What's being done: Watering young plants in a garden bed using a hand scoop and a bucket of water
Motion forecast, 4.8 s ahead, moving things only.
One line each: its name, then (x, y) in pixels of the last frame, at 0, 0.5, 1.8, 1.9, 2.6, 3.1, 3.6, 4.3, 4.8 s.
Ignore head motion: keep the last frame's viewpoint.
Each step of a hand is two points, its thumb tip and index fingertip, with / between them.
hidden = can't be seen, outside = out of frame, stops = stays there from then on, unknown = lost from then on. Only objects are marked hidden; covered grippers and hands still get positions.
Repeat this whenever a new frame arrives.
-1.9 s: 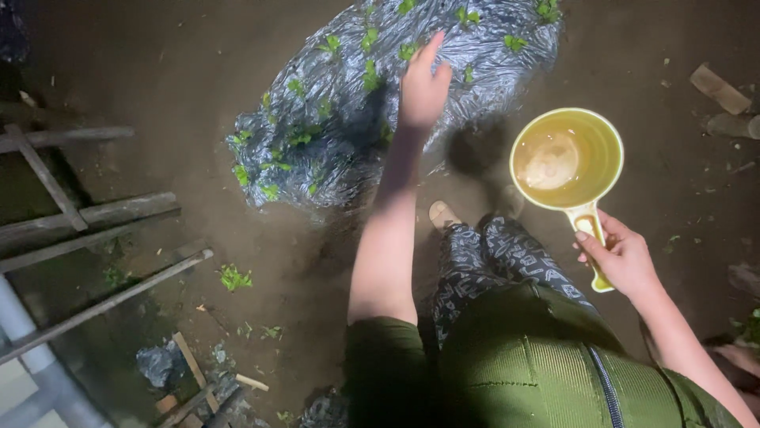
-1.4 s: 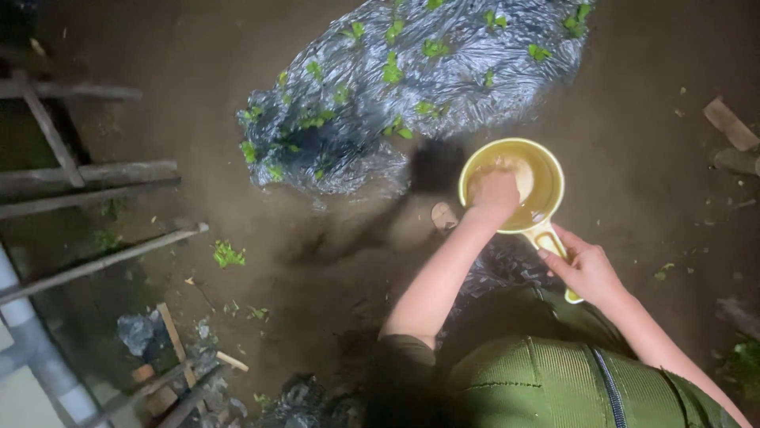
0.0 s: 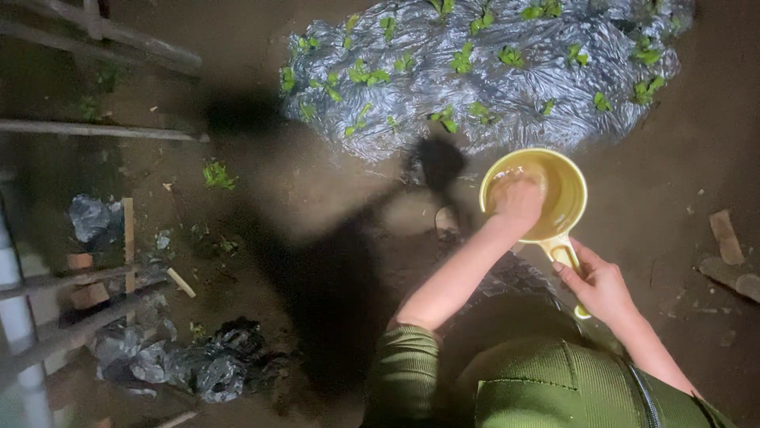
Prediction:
yellow plastic water scoop: (537, 201) (538, 202) (512, 200) (524, 198) (538, 197) (526, 191) (515, 182) (529, 185) (528, 201)
left hand: (529, 186)/(530, 196) (511, 110)/(513, 131) (524, 200)/(520, 212) (525, 177)/(524, 185) (260, 69)/(271, 79) (494, 170)/(496, 134) (488, 191)/(474, 176) (497, 199)/(474, 162) (498, 217)/(471, 191)
right hand: (559, 270)/(567, 237) (557, 270)/(562, 238) (540, 262)/(546, 231) (544, 262)/(550, 235) (557, 263)/(565, 237) (544, 255)/(553, 227) (528, 252)/(540, 223) (515, 193)/(516, 189) (498, 175)/(501, 188)

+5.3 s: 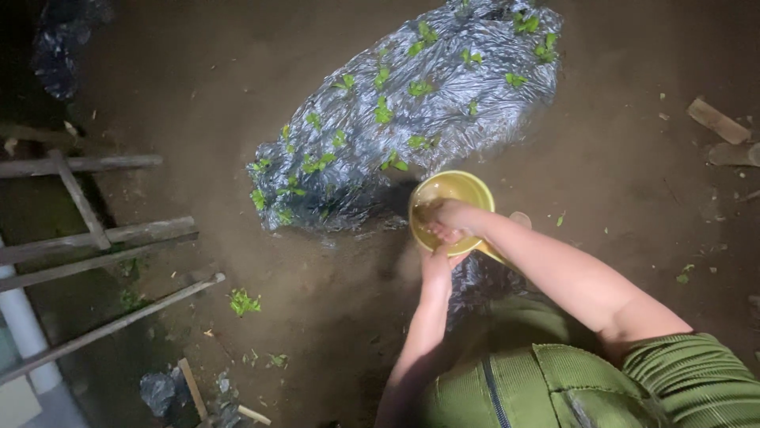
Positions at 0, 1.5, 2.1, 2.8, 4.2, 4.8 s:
yellow plastic water scoop: (456, 216) (481, 169) (470, 183) (472, 174) (462, 178) (516, 149)
left hand: (445, 239)/(425, 227) (477, 199)/(442, 192) (471, 206)/(442, 203) (471, 200)/(439, 197) (471, 200)/(440, 196) (510, 184)/(465, 169)
right hand: (428, 206)/(431, 222) (467, 181)/(474, 185) (484, 101)/(475, 103) (469, 118)/(459, 121) unknown

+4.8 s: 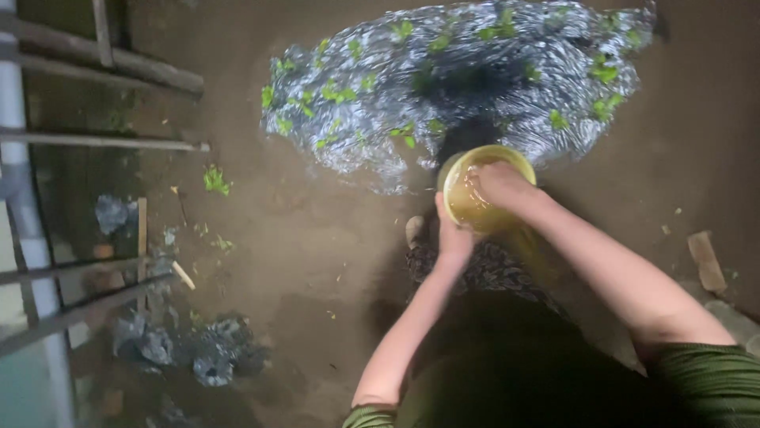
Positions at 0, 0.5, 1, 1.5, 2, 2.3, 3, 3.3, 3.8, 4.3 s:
yellow plastic water scoop: (490, 194) (461, 196) (330, 205) (314, 212) (349, 198) (348, 203) (317, 195) (338, 198) (312, 194) (303, 200)
left hand: (466, 221)/(438, 185) (444, 225)/(413, 200) (323, 230)/(309, 224) (311, 231)/(301, 234) (338, 224)/(331, 226) (336, 227)/(325, 226) (309, 220)/(310, 215) (327, 225)/(315, 214) (301, 222)/(288, 211) (296, 224)/(285, 213)
right hand: (475, 182)/(476, 184) (440, 189)/(446, 196) (242, 89)/(244, 92) (212, 28)/(219, 9) (333, 191)/(342, 195) (303, 194)/(308, 205) (294, 188)/(303, 192) (330, 195)/(335, 203) (305, 108)/(316, 98) (333, 55)/(339, 35)

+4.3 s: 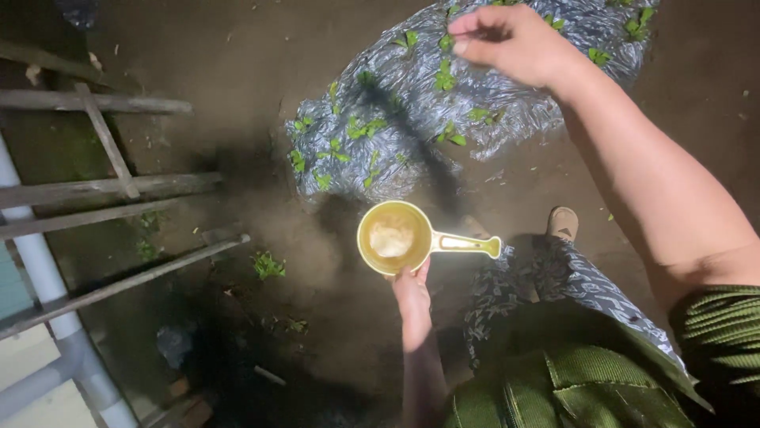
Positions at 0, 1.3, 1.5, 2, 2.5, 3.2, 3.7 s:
yellow plastic water scoop: (401, 238) (438, 222) (438, 219) (453, 214) (505, 198) outside outside
left hand: (409, 265)/(387, 259) (435, 250)/(408, 241) (436, 246)/(406, 236) (447, 240)/(421, 230) (497, 220)/(465, 202) outside/(717, 132) (548, 184)/(522, 183)
right hand: (457, 52)/(449, 32) (487, 95)/(484, 77) (482, 87)/(489, 75) (484, 140)/(482, 97) (541, 214)/(541, 176) outside outside

